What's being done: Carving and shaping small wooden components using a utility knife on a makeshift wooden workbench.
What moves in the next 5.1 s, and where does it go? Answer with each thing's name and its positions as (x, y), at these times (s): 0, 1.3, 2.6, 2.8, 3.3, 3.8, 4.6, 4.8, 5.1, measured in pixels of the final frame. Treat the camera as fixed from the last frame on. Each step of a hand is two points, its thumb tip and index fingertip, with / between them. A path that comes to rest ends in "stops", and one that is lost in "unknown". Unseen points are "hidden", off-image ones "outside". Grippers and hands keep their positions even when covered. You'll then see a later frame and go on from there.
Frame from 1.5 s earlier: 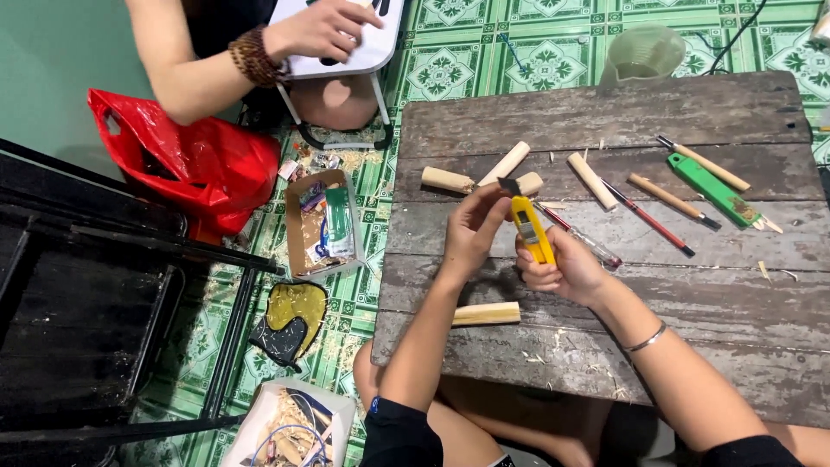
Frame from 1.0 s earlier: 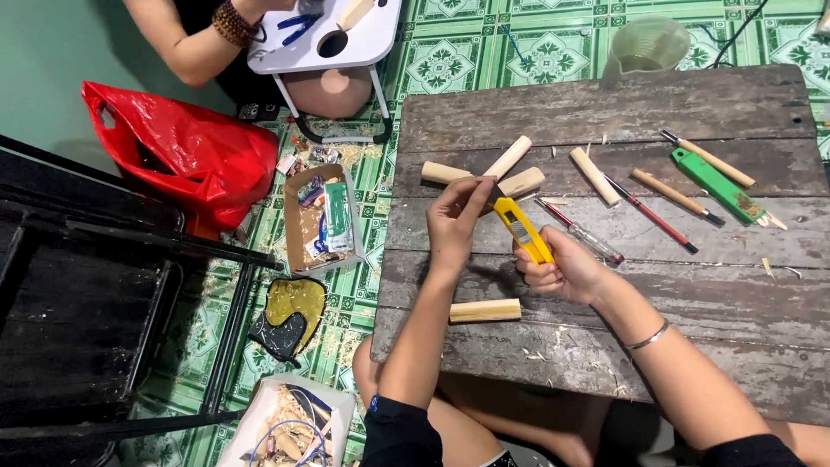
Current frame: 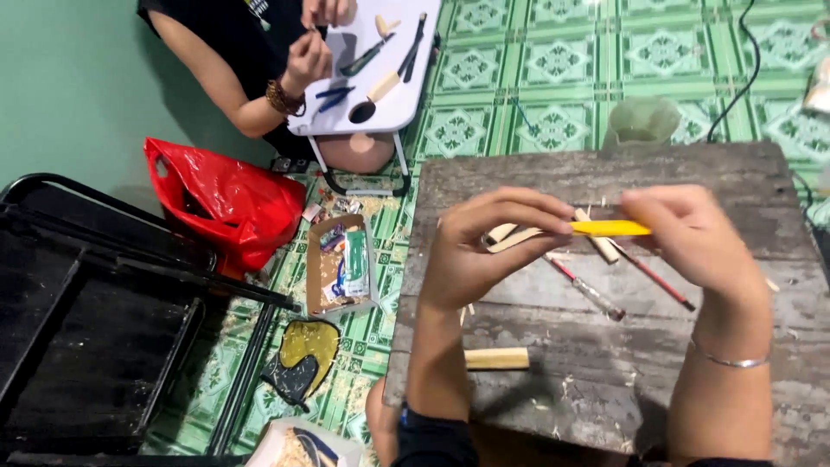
yellow utility knife: (610, 228) (604, 292) (625, 274) (629, 278) (625, 270) (628, 378) (596, 276) (600, 281) (599, 283)
pale wooden block: (495, 358) (495, 358) (495, 358) (495, 358) (495, 358) (503, 355) (562, 259) stops
left hand: (563, 243)/(567, 233) (553, 274)/(548, 255) (558, 369)/(553, 335) (552, 367)/(553, 340) (456, 276)/(475, 260) (500, 363)/(503, 334) (575, 277)/(565, 229) (579, 283)/(565, 222) (579, 289)/(565, 222)
right hand: (622, 200)/(649, 241) (585, 304)/(578, 257) (578, 326)/(570, 325) (577, 329)/(567, 330) (587, 291)/(582, 278) (614, 341)/(606, 329) (584, 284)/(589, 263) (586, 288)/(590, 268) (582, 291)/(585, 271)

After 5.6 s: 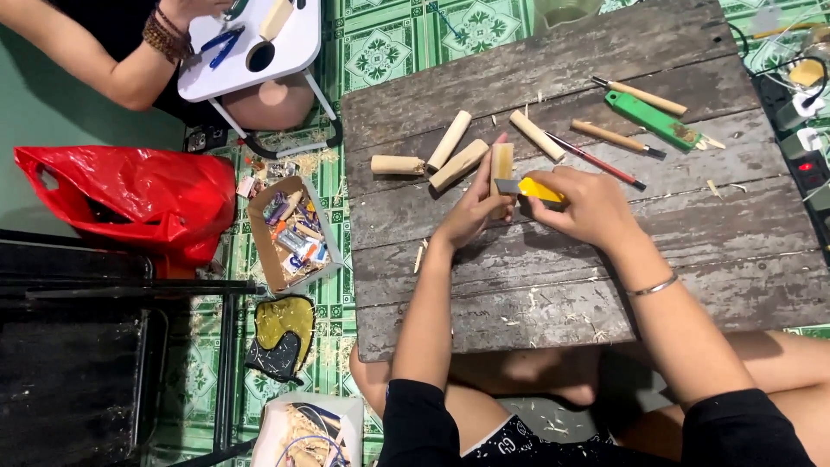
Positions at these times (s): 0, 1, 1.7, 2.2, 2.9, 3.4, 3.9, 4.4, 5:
yellow utility knife: (541, 191) (568, 162) (567, 167) (565, 174) (551, 178) (535, 200) (535, 195) stops
right hand: (528, 199)/(529, 180) (549, 170)/(556, 140) (546, 170)/(555, 158) (546, 171)/(552, 166) (536, 191)/(544, 168) (521, 208)/(525, 190) (525, 207)/(527, 185) stops

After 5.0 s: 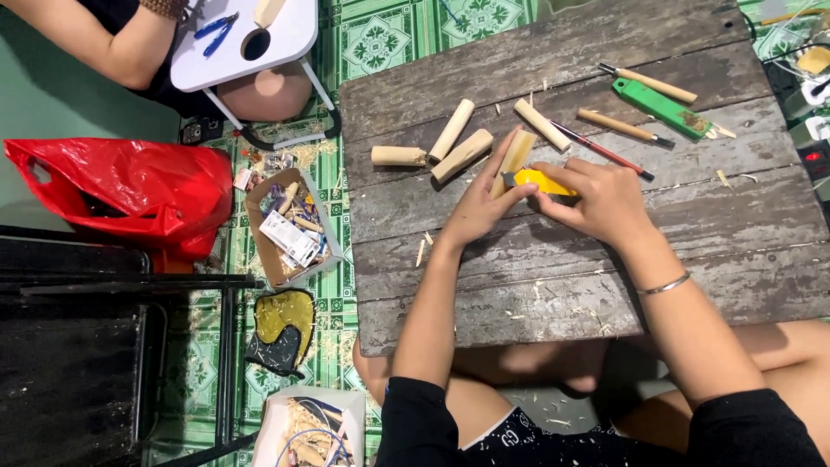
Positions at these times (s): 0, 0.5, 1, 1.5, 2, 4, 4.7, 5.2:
yellow utility knife: (543, 183) (545, 174) (544, 177) (585, 145) (754, 326) (778, 417) outside (788, 460)
pale wooden block: (514, 160) (511, 156) (502, 155) (496, 143) (493, 148) (241, 454) outside outside
left hand: (535, 185)/(518, 119) (536, 170)/(511, 118) (538, 174)/(497, 119) (510, 154)/(497, 119) (507, 155)/(495, 121) (399, 427)/(337, 442) outside outside
right hand: (534, 194)/(535, 170) (536, 185)/(538, 160) (532, 187)/(536, 164) (585, 167)/(581, 114) (764, 356)/(697, 269) (815, 446)/(749, 359) (787, 435)/(742, 349) (779, 419)/(777, 357)

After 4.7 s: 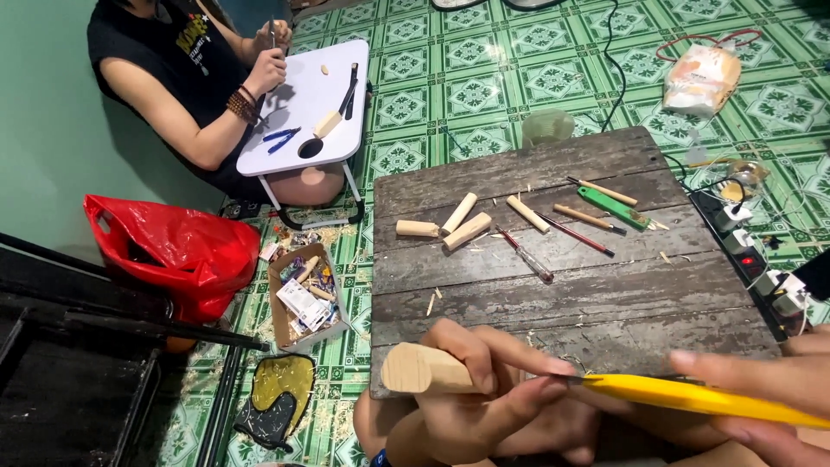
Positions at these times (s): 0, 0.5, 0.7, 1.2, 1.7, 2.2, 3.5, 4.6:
yellow utility knife: (700, 397) (701, 390) (703, 385) (707, 381) (694, 362) (663, 352) (593, 346) (599, 385)
pale wooden block: (434, 371) (435, 370) (433, 373) (418, 373) (409, 350) (399, 353) (492, 343) (483, 358)
left hand: (549, 389)/(488, 378) (548, 391)/(486, 378) (552, 392)/(491, 381) (534, 379)/(476, 377) (517, 357)/(461, 362) (497, 377)/(446, 360) (580, 358)/(531, 358) (568, 390)/(525, 381)
right hand: (728, 424)/(681, 352) (722, 416)/(713, 369) (722, 415)/(713, 356) (726, 409)/(668, 341) (695, 394)/(674, 338) (727, 385)/(673, 315) (593, 355)/(601, 405) (607, 419)/(567, 391)

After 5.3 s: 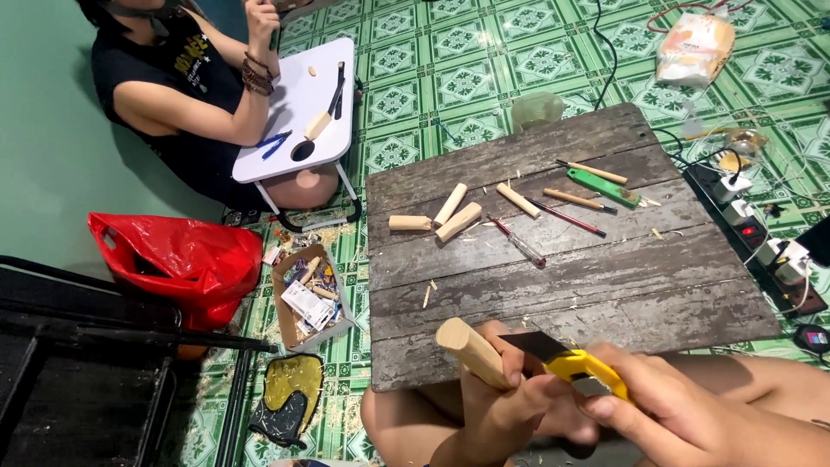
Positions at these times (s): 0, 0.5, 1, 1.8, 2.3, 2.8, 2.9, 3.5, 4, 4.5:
yellow utility knife: (586, 371) (593, 246) (540, 200) (568, 238) stops
pale wooden block: (473, 353) (484, 236) (464, 159) (508, 202) (500, 200) (492, 198) stops
green plastic blade case: hidden hidden hidden (596, 184) (516, 204) (521, 198) (543, 186) (551, 179) (521, 198) (518, 201)
green blade case cap: hidden hidden hidden (571, 175) (494, 209) (482, 202) (464, 200) (467, 202) (482, 206) (485, 207)
left hand: (556, 380)/(513, 374) (492, 263)/(521, 256) (453, 176)/(456, 160) (502, 223)/(503, 208) (493, 210)/(491, 204) (471, 202)/(469, 198) (456, 201)/(454, 197) (452, 203)/(454, 200) (468, 206)/(474, 204) (472, 205)/(477, 204)
right hand: (597, 406)/(559, 382) (621, 267)/(563, 241) (551, 224)/(546, 198) (586, 192)/(593, 177) (515, 214)/(512, 188) (531, 207)/(527, 182) (543, 201)/(542, 172) (547, 190)/(557, 151) (522, 211)/(521, 175) (521, 212)/(517, 177)

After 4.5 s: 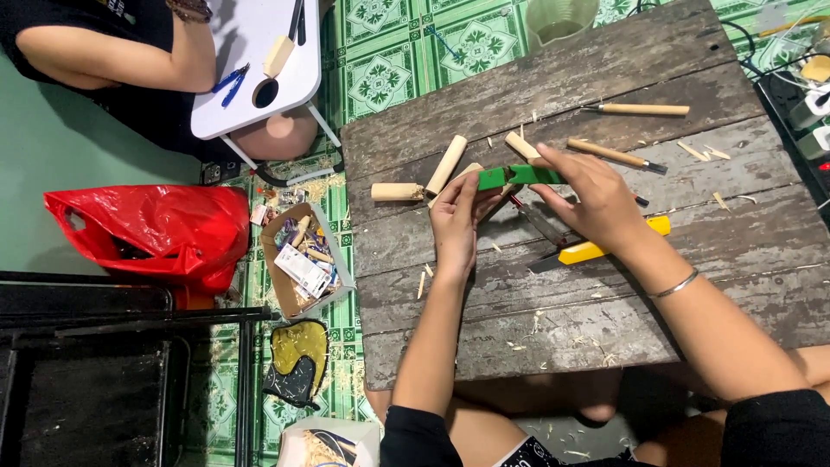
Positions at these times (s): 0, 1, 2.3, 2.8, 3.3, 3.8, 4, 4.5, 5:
yellow utility knife: (597, 248) (597, 248) (597, 248) (597, 248) (597, 248) (597, 248) (588, 249) (585, 152) (541, 194)
pale wooden block: (494, 201) (494, 201) (494, 201) (494, 201) (497, 194) (500, 187) (494, 184) (497, 177) (503, 172)
green plastic blade case: (534, 175) (517, 180) (613, 136) (524, 179) (523, 180) (617, 133) stops
green blade case cap: (490, 179) (481, 182) (575, 127) (488, 176) (492, 182) (577, 122) stops
left hand: (473, 177)/(480, 172) (480, 180)/(478, 171) (481, 189)/(486, 175) (504, 185)/(490, 166) (503, 183)/(504, 175) (502, 205)/(496, 177) (491, 203)/(485, 176) (509, 195)/(489, 172) (530, 204)/(501, 158)
right hand: (539, 185)/(534, 145) (536, 189)/(528, 157) (610, 150)/(620, 120) (535, 190)/(530, 169) (539, 184)/(535, 168) (584, 177)/(598, 162) (593, 262)/(569, 232) (566, 171)/(559, 156) (532, 209)/(530, 189)

